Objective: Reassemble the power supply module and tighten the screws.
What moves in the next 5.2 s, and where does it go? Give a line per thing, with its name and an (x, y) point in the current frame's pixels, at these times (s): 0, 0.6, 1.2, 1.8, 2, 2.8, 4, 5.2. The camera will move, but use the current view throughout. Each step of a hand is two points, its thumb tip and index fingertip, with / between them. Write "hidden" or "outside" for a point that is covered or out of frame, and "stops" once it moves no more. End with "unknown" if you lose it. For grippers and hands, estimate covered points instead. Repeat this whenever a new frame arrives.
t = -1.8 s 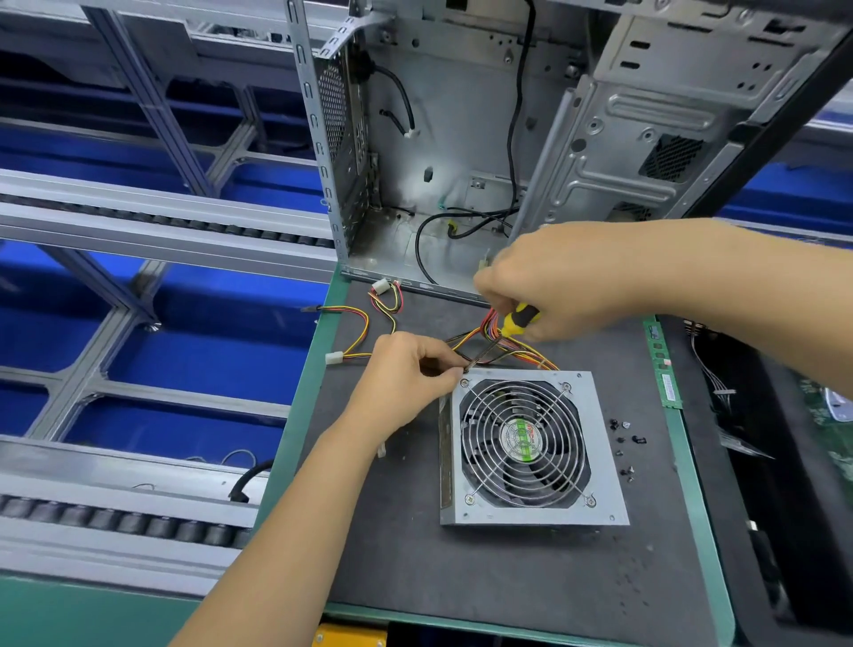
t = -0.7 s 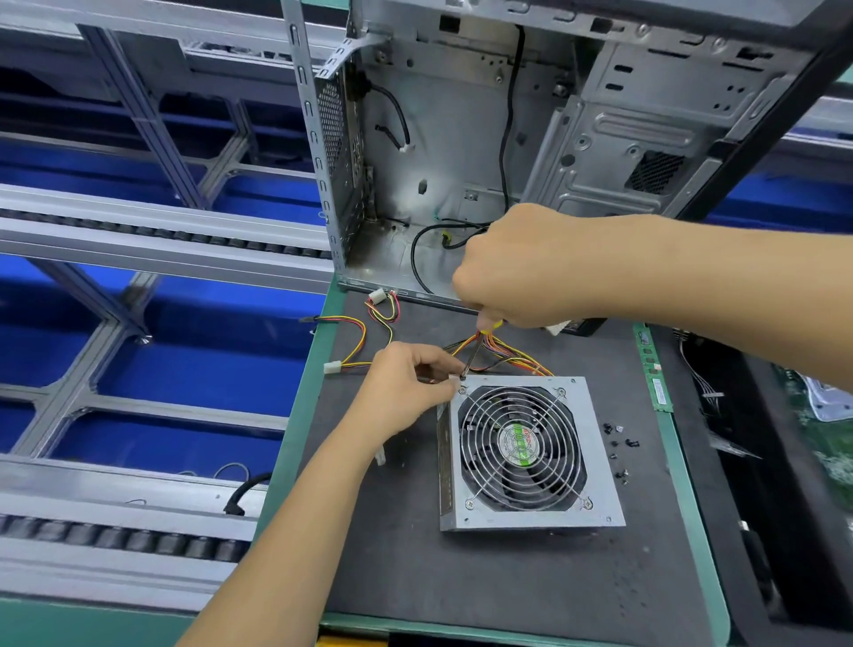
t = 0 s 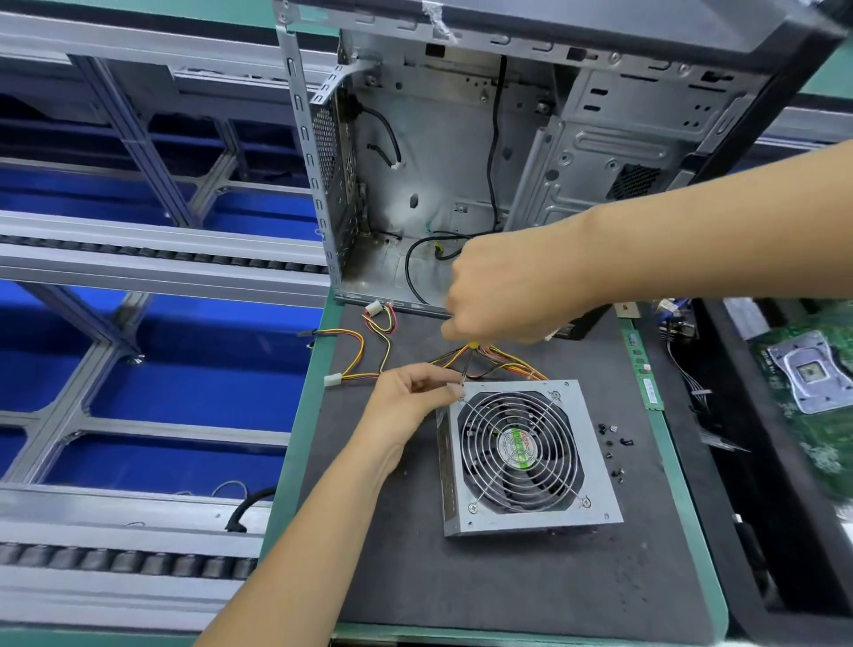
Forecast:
yellow and black screwdriver: (475, 341) (489, 338) (487, 334) (505, 357) (537, 345) (625, 426) (664, 346) (664, 349)
small screw: hidden hidden hidden hidden hidden hidden (614, 363) (566, 336)
left hand: (463, 394)/(464, 381) (458, 389)/(465, 381) (455, 393)/(465, 381) (457, 388)/(469, 379) (459, 388)/(471, 378) (555, 396)/(558, 378) (615, 358)/(641, 356) (555, 334)/(569, 332)
right hand: (484, 311)/(480, 309) (501, 327)/(499, 315) (479, 337)/(503, 326) (505, 362)/(536, 362) (531, 351)/(566, 368) (610, 443)/(616, 440) (625, 364)/(627, 361) (659, 361)/(632, 348)

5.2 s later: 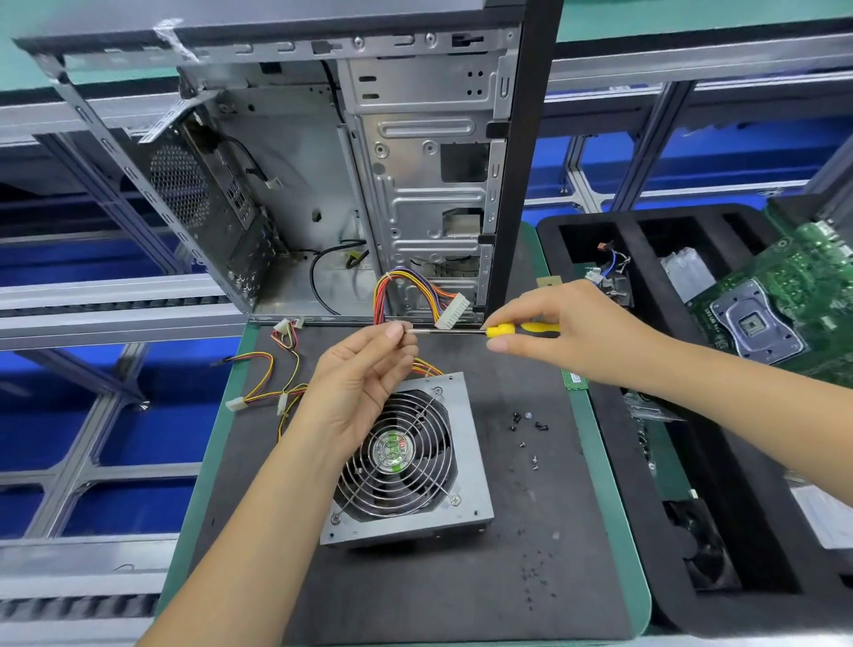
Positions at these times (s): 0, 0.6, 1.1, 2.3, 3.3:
yellow and black screwdriver: (501, 330) (497, 330) (503, 320) (487, 319) (471, 322)
small screw: (408, 331) (413, 341) (414, 329) (446, 372) (448, 375)
left hand: (398, 330)/(409, 326) (408, 342)/(414, 338) (403, 331)/(419, 321) (475, 412)/(450, 365) (445, 376)/(448, 376)
right hand: (489, 343)/(477, 332) (494, 340)/(474, 321) (501, 323)/(502, 329) (482, 328)/(479, 310) (460, 332)/(460, 300)

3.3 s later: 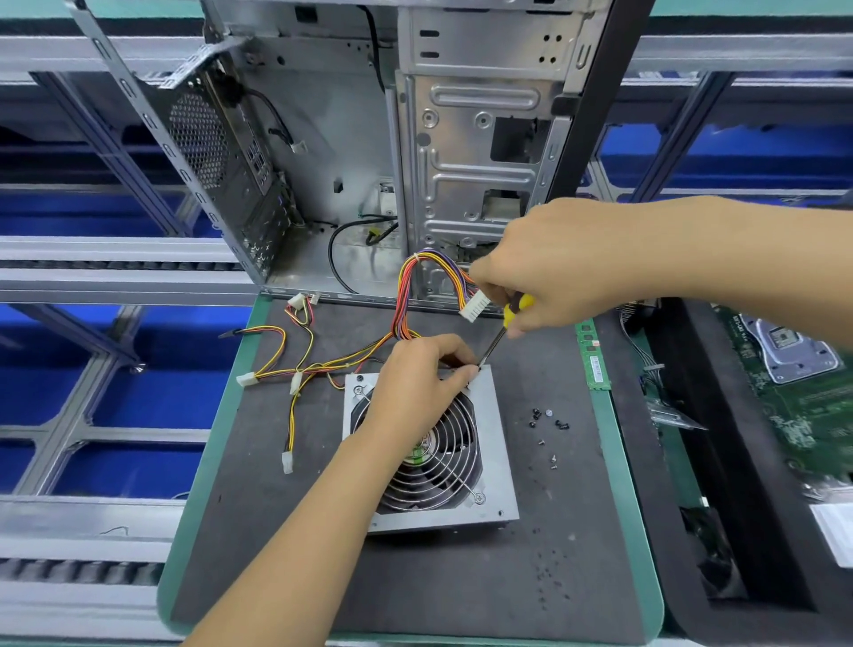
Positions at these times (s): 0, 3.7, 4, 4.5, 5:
yellow and black screwdriver: (512, 315) hidden hidden hidden (486, 318)
left hand: (471, 368)/(475, 369) (468, 377)/(478, 370) (468, 375)/(478, 369) (483, 368)/(484, 358) (491, 348)/(482, 341)

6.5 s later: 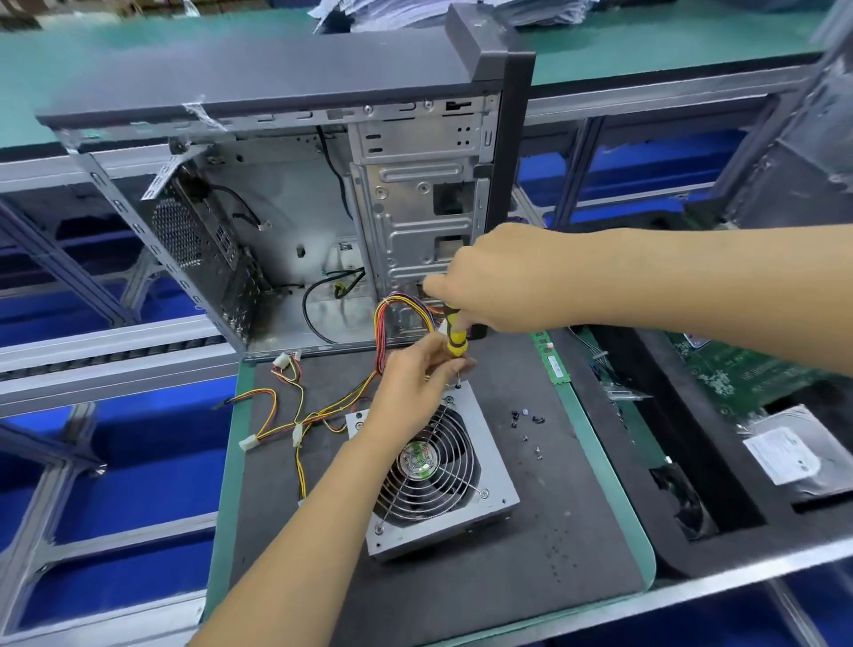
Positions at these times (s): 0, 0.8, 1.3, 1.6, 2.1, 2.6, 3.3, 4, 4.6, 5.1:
yellow and black screwdriver: (457, 344) (553, 372) (603, 387) (613, 391) (606, 464) (582, 469) (586, 475) (592, 466) (564, 465) (564, 466)
small screw: hidden hidden hidden hidden (489, 474) (483, 479) (494, 482) (532, 513) (511, 512) (511, 516)
left hand: (454, 363)/(458, 361) (490, 359)/(496, 353) (512, 423)/(526, 421) (526, 412)/(530, 411) (485, 484)/(491, 474) (483, 483)/(484, 465) (481, 478)/(484, 470) (501, 512)/(492, 483) (500, 507)/(494, 490) (500, 506)/(494, 491)
right hand: (451, 304)/(464, 285) (485, 332)/(490, 327) (599, 382)/(633, 383) (610, 382)/(645, 393) (630, 461)/(613, 471) (616, 473)/(585, 468) (594, 458)/(628, 478) (592, 469)/(588, 447) (553, 451)/(554, 442) (547, 466)/(559, 446)

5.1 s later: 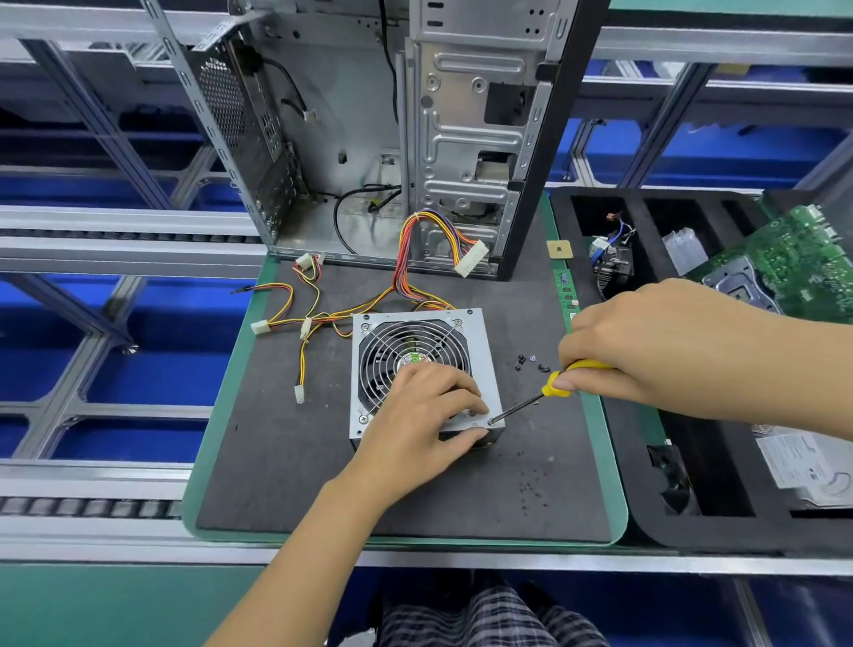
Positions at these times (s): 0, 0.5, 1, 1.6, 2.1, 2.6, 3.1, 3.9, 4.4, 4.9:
yellow and black screwdriver: (557, 386) (551, 382) (534, 382) (509, 382) (521, 385) (519, 396) (513, 390) (538, 393) (485, 404) (531, 380)
small screw: (492, 422) (491, 420) (492, 421) hidden hidden hidden hidden (476, 423) (466, 425) (480, 421)
left hand: (484, 425)/(482, 410) (491, 421)/(485, 419) (498, 428)/(488, 416) (496, 410)/(491, 411) (520, 393)/(522, 398) (520, 413)/(517, 398) (519, 409)/(532, 385) (486, 406)/(498, 405) (493, 432)/(501, 404) (510, 416)/(502, 404)
right hand: (540, 378)/(557, 370) (540, 384)/(544, 357) (527, 380)/(527, 336) (551, 347)/(508, 345) (521, 349)/(547, 334) (523, 347)/(574, 343) (523, 342)/(551, 338) (537, 393)/(559, 431) (542, 342)/(548, 367) (517, 378)/(549, 393)

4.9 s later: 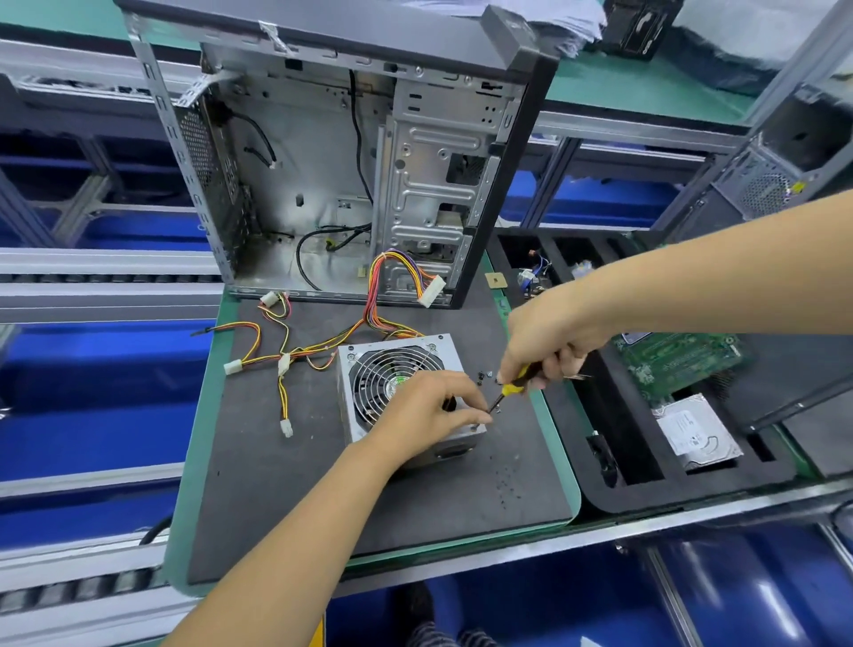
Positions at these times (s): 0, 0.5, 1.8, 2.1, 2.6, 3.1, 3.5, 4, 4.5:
yellow and black screwdriver: (513, 387) (514, 399) (522, 395) (510, 399) (496, 398) (489, 409) (512, 399) stops
right hand: (501, 387)/(529, 395) (519, 398)/(550, 403) (506, 377)/(532, 408) (557, 380)/(556, 382) (543, 348)/(546, 357) (522, 352)/(520, 363) (495, 395)/(544, 390) (502, 376)/(534, 409) (499, 378)/(526, 410)

